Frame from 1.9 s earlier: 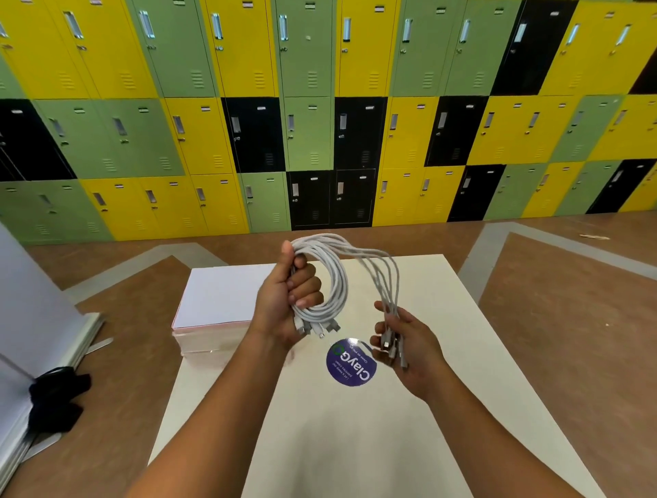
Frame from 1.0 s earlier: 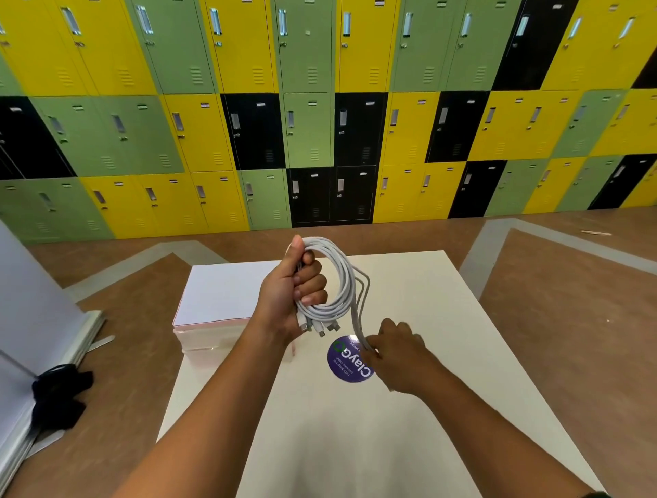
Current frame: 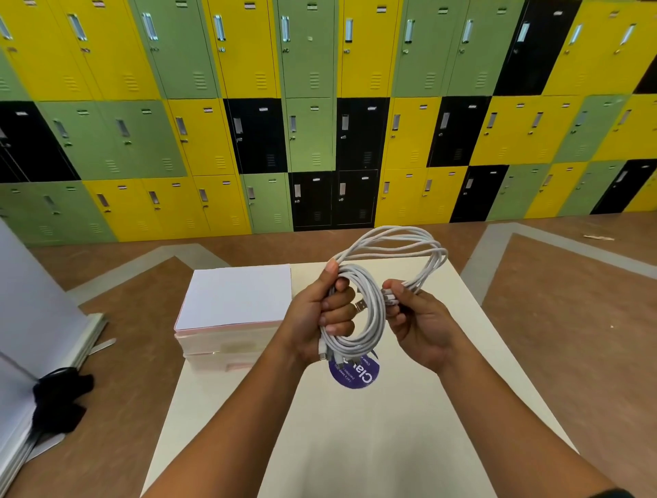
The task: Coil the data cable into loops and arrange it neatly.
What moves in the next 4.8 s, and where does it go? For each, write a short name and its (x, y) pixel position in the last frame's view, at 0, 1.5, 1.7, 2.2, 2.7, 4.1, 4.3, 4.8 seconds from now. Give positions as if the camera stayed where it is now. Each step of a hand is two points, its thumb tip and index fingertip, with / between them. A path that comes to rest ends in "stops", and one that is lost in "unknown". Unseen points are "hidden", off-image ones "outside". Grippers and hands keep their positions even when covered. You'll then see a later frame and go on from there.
bundle of white data cables: (370, 293) (368, 299) (366, 298) (372, 301) (365, 307) (362, 318) (364, 314) (368, 316)
left hand: (335, 264)/(342, 290) (348, 276)/(343, 306) (349, 277)/(342, 307) (356, 281)/(360, 301) (361, 285)/(362, 297) (348, 285)/(358, 297) (349, 281)/(357, 290) (352, 276)/(361, 288)
right hand: (391, 283)/(381, 288) (373, 297)/(349, 306) (361, 294)/(345, 312) (357, 331)/(360, 332) (351, 338)/(350, 333) (347, 332)/(357, 324) (353, 322)/(368, 303) (363, 326)/(357, 315)

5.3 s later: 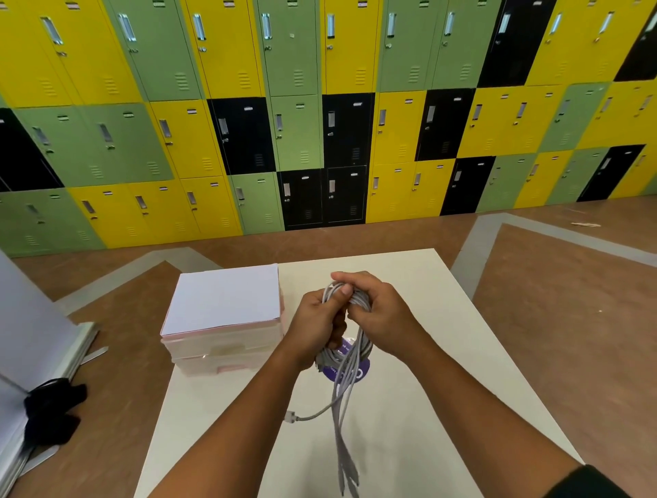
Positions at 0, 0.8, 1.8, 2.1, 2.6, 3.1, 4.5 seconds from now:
bundle of white data cables: (349, 344) (346, 339) (339, 308) (331, 300) (326, 286) (331, 282) (332, 287)
left hand: (347, 285)/(345, 311) (333, 282)/(345, 310) (309, 260)/(316, 286) (298, 257)/(309, 281) (301, 262)/(319, 278) (320, 274)/(324, 289) (311, 268)/(320, 280)
right hand: (353, 304)/(334, 275) (352, 298)/(333, 281) (326, 313)/(333, 300) (319, 313)/(329, 302) (334, 294)/(342, 285) (341, 290)/(349, 284) (343, 298)/(346, 300)

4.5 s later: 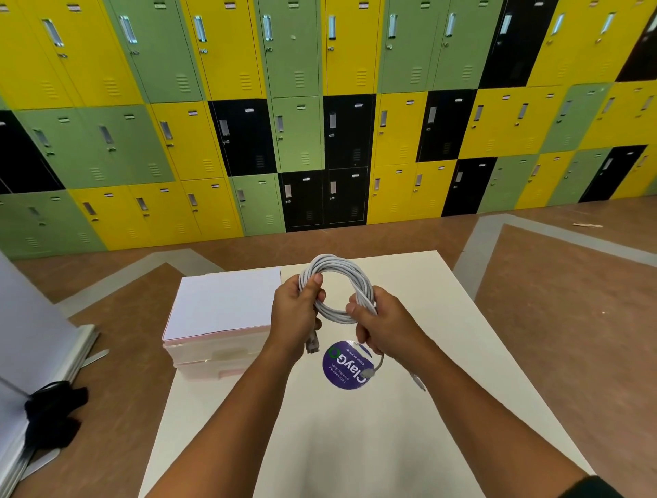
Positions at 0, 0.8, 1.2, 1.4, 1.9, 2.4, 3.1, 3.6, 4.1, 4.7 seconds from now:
bundle of white data cables: (337, 292) (340, 292) (326, 286) (328, 285) (333, 280) (367, 295) (338, 271) (356, 286) (365, 281) (372, 278)
left hand: (315, 272)/(324, 284) (320, 277)/(329, 289) (299, 273)/(307, 281) (301, 272)/(309, 283) (302, 268)/(309, 279) (340, 285)/(344, 297) (303, 265)/(313, 272) (326, 279)/(334, 289) (334, 269)/(342, 282) (347, 272)/(359, 285)
right hand: (348, 303)/(351, 304) (349, 306)/(353, 310) (370, 304)/(376, 320) (378, 306)/(394, 324) (384, 306)/(404, 324) (397, 270)/(381, 273) (372, 293)/(375, 306) (374, 295)/(368, 295) (390, 281)/(386, 271) (390, 273)/(384, 263)

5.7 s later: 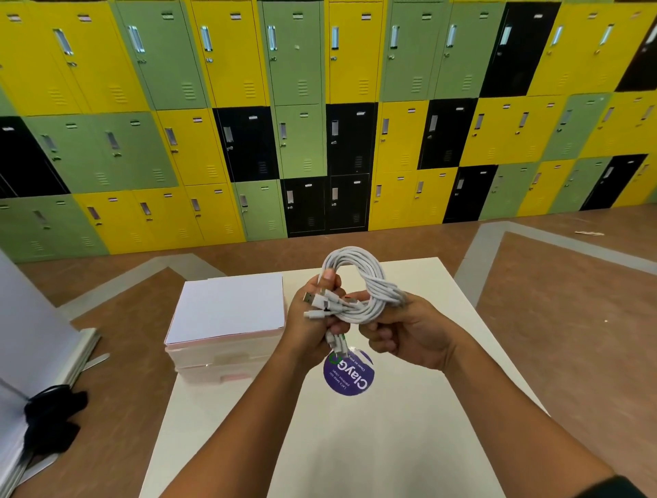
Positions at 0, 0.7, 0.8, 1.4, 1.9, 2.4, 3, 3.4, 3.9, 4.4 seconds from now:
left hand: (329, 270)/(339, 288) (324, 260)/(334, 268) (325, 262)/(333, 268) (331, 278)/(333, 282) (325, 281)/(330, 288) (321, 283)/(325, 293) (336, 311)/(346, 312) (336, 312)/(341, 324) (326, 308)/(350, 311) (342, 299)/(352, 303)
right hand: (363, 315)/(345, 306) (358, 288)/(351, 294) (350, 288)/(351, 294) (350, 304)/(355, 296) (351, 319)/(346, 318) (346, 327)/(347, 319) (378, 299)/(380, 312) (381, 296)/(378, 306) (384, 296)/(387, 300) (374, 299)/(376, 304)

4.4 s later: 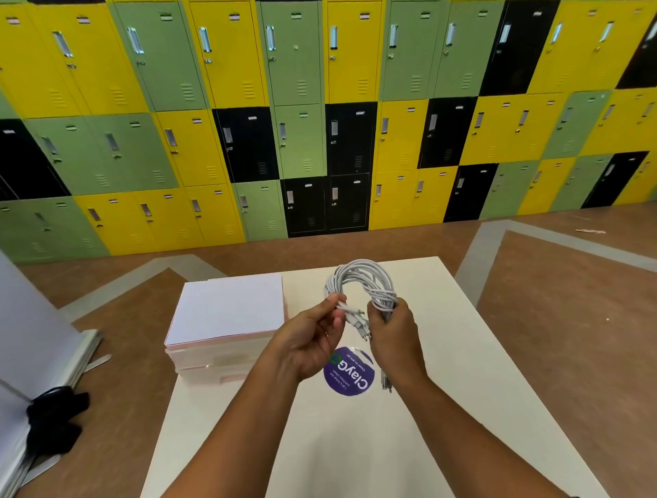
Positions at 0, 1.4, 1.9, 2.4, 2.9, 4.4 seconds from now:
bundle of white data cables: (360, 294) (353, 294) (349, 297) (346, 293) (341, 293) (355, 288)
left hand: (341, 299)/(351, 303) (338, 286)/(329, 302) (338, 287)/(341, 288) (336, 285)/(334, 271) (335, 287)/(330, 274) (346, 285)/(335, 272)
right hand: (373, 299)/(375, 304) (360, 305)/(346, 308) (358, 308)/(343, 322) (359, 302)/(347, 321) (344, 310)/(342, 314) (356, 292)/(360, 296)

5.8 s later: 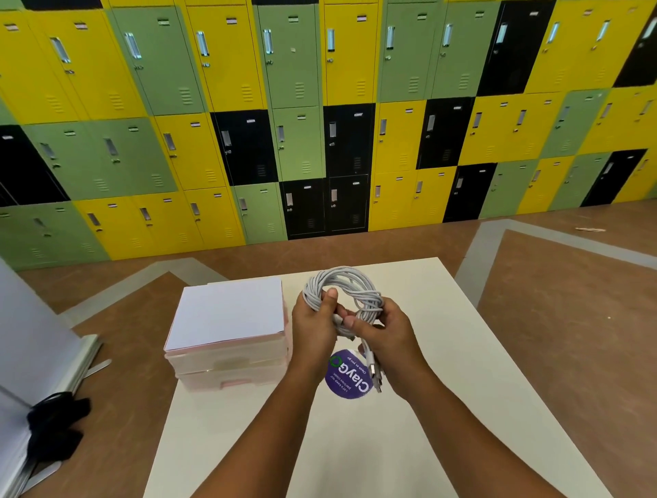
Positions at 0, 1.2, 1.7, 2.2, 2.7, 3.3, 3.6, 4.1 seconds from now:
bundle of white data cables: (344, 300) (353, 322) (359, 317) (355, 323) (357, 334) (351, 319) stops
left hand: (329, 289)/(333, 289) (362, 323)/(347, 312) (367, 334)/(351, 322) (366, 345)/(352, 330) (358, 356)/(354, 339) (357, 349)/(346, 328) (351, 354)/(342, 340) (353, 341)/(332, 319)
right hand: (345, 317)/(357, 303) (359, 315)/(358, 309) (368, 302)/(377, 287) (371, 311)/(370, 292) (364, 317)/(367, 299) (371, 316)/(366, 304) (371, 322)/(368, 310) (355, 336)/(368, 307)

